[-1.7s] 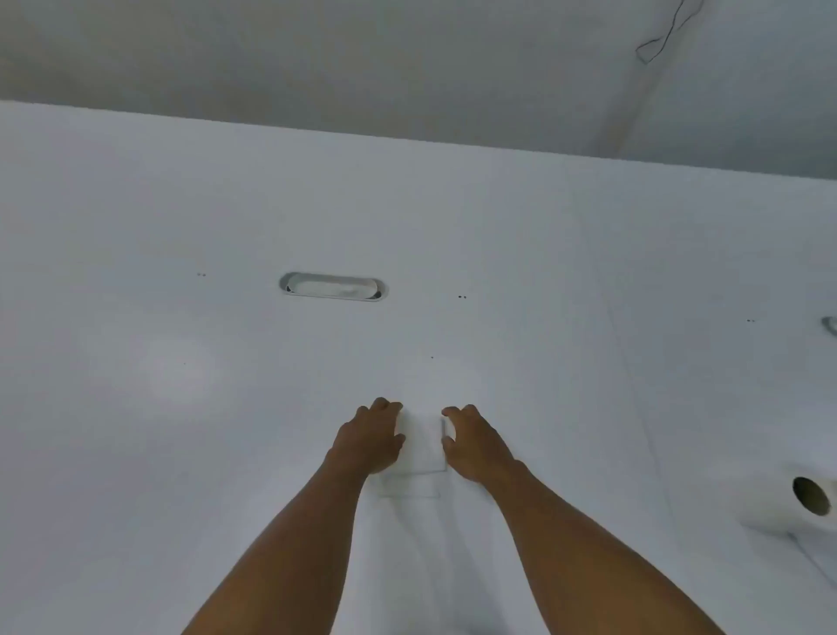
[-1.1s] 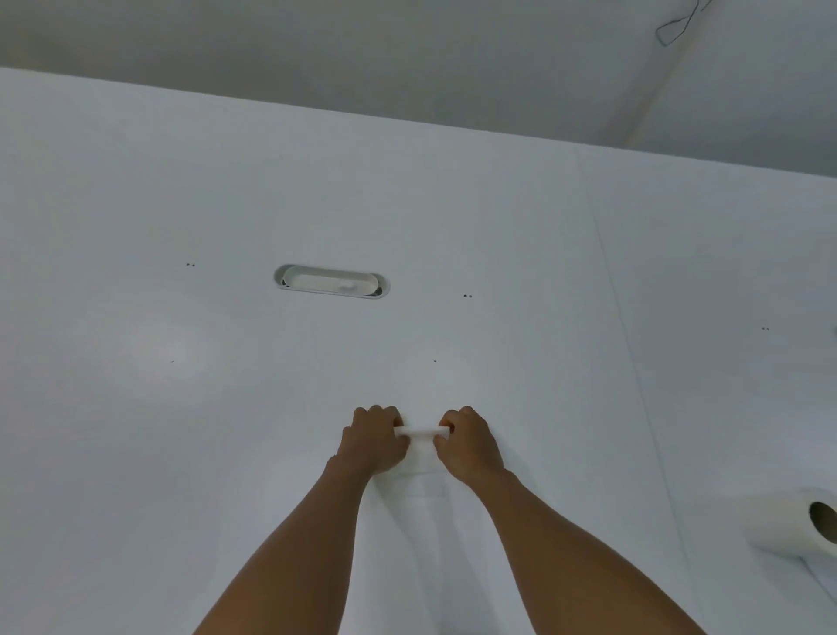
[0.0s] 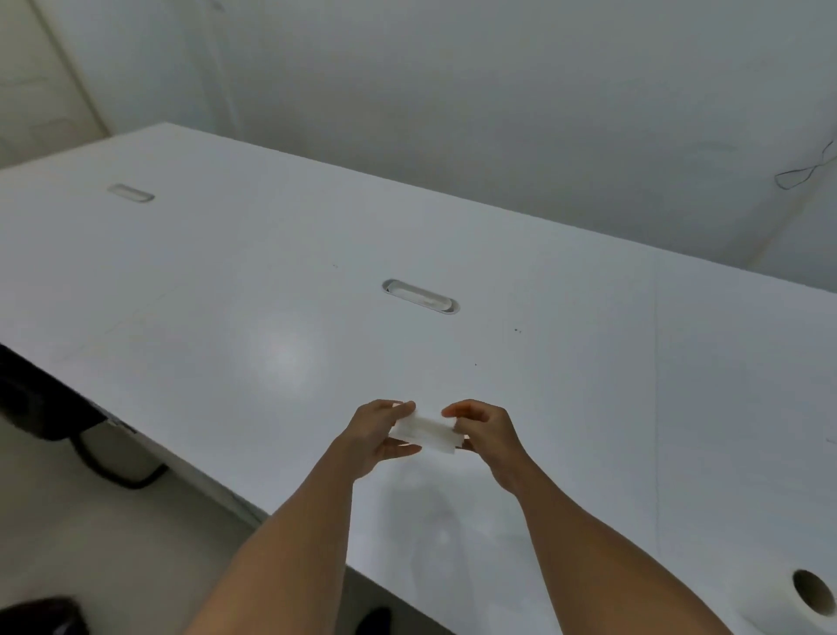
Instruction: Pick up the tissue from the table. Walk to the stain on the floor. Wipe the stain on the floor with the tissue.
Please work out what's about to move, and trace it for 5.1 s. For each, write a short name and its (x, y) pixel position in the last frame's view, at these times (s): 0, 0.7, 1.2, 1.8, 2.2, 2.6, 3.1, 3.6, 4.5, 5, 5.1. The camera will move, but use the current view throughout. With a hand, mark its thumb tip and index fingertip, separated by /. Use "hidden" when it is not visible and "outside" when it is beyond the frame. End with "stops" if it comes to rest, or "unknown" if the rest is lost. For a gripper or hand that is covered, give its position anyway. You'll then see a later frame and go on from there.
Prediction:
white folded tissue: (428, 432) (269, 577) outside outside outside outside outside outside outside outside outside
left hand: (416, 410)/(411, 414) (235, 578)/(236, 582) outside outside outside outside outside outside outside stops
right hand: (457, 431)/(442, 420) (297, 551)/(287, 558) outside outside outside outside outside outside outside outside outside

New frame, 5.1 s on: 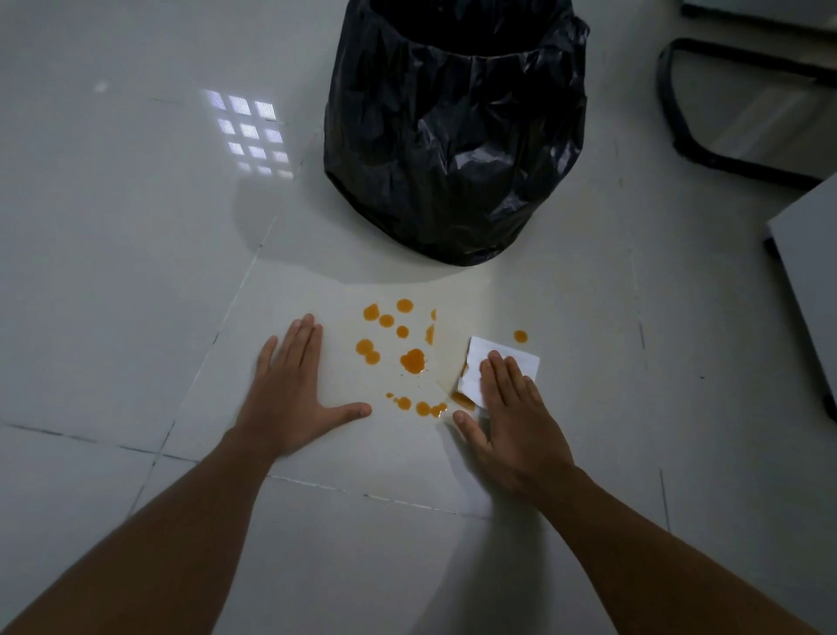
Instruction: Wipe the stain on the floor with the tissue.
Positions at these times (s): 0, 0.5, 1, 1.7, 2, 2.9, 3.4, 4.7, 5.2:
white folded tissue: (497, 374) (522, 353) (465, 355) (504, 380) (495, 392) (470, 368) (480, 402) (517, 350) (471, 311)
right hand: (458, 411)/(487, 357) (479, 364)/(518, 327) (438, 386)/(456, 332) (467, 412)/(499, 357) (432, 421)/(491, 367) (429, 403)/(456, 346) (449, 458)/(470, 389) (463, 387)/(507, 330) (427, 354)/(459, 296)

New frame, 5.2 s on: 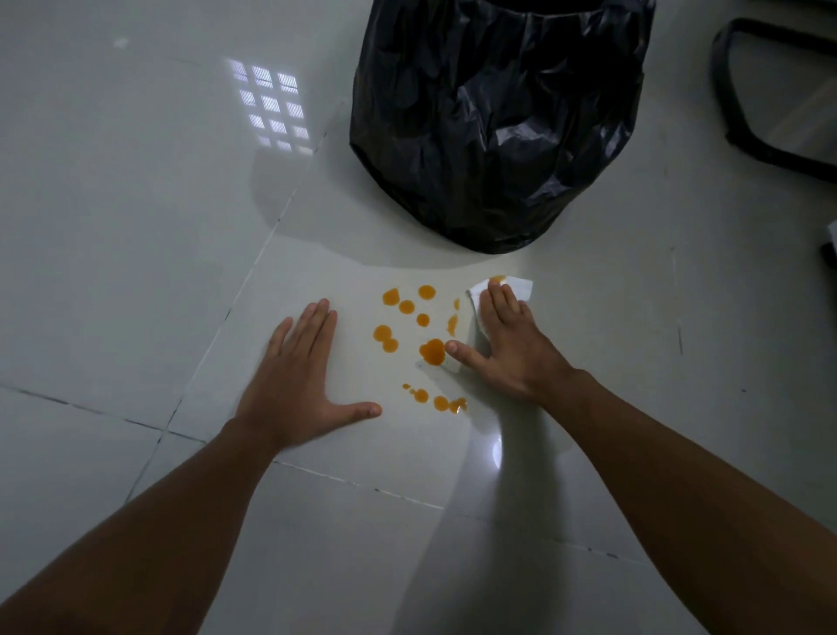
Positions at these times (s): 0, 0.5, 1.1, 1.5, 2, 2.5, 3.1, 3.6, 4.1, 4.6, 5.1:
white folded tissue: (500, 302) (424, 275) (376, 299) (381, 341) (431, 387) (494, 351) (448, 300) (414, 313) (408, 354) (396, 373) (470, 399)
left hand: (379, 406)/(329, 312) (380, 405)/(324, 314) (377, 410)/(325, 313) (377, 414)/(326, 314) (378, 416)/(325, 311) (379, 416)/(325, 314) (378, 412)/(326, 315) (377, 422)/(325, 315) (366, 442)/(327, 318) stops
right hand: (450, 346)/(486, 286) (381, 324)/(412, 263) (359, 335)/(363, 297) (375, 383)/(368, 341) (439, 437)/(425, 400) (481, 395)/(483, 346) (431, 328)/(435, 289) (406, 351)/(394, 318) (396, 398)/(387, 350) (386, 425)/(375, 388) (472, 452)/(455, 418)

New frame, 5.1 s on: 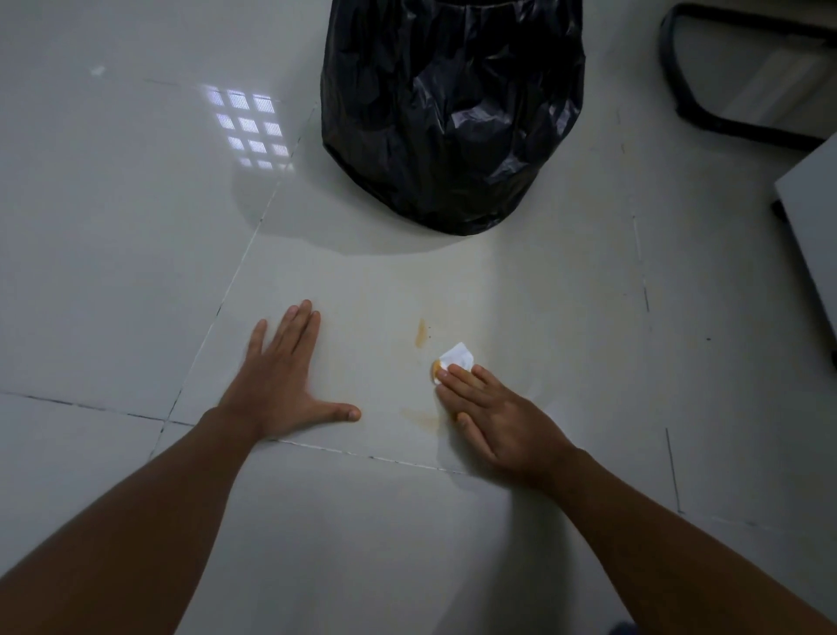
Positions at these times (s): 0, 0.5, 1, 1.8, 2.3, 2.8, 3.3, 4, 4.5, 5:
white folded tissue: (452, 367) (486, 352) (478, 344) (428, 332) (397, 351) (421, 434) (491, 349) (475, 414) (482, 430) (498, 351)
right hand: (458, 414)/(440, 386) (485, 367)/(482, 328) (479, 386)/(473, 339) (420, 380)/(420, 330) (396, 387)/(390, 339) (441, 455)/(409, 431) (490, 372)/(490, 330) (494, 434)/(466, 409) (487, 458)/(478, 419) (509, 364)/(509, 335)

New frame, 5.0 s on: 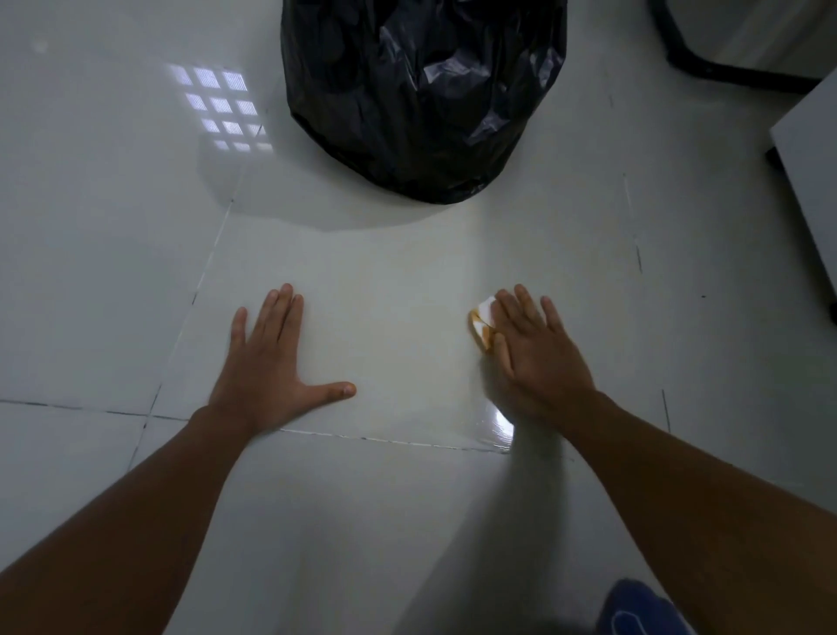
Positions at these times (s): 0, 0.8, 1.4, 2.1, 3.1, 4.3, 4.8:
white folded tissue: (488, 323) (363, 307) (468, 260) (420, 294) (510, 285) (467, 335) (463, 363)
right hand: (500, 335)/(499, 306) (373, 345)/(354, 313) (463, 295)/(455, 267) (417, 337)/(405, 304) (501, 320)/(492, 296) (467, 351)/(464, 312) (463, 359)/(451, 350)

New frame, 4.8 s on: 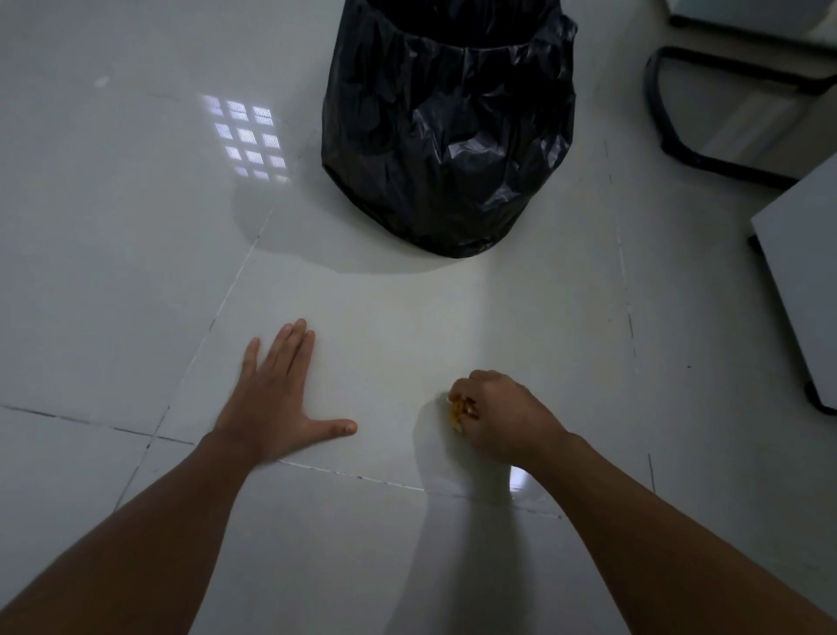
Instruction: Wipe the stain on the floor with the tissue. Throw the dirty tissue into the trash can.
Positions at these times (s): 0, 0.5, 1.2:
white folded tissue: (462, 410) (487, 318) outside
left hand: (354, 424)/(307, 336) (371, 330)/(351, 272) (445, 17)/outside
right hand: (462, 407)/(451, 397) (487, 311)/(487, 302) outside

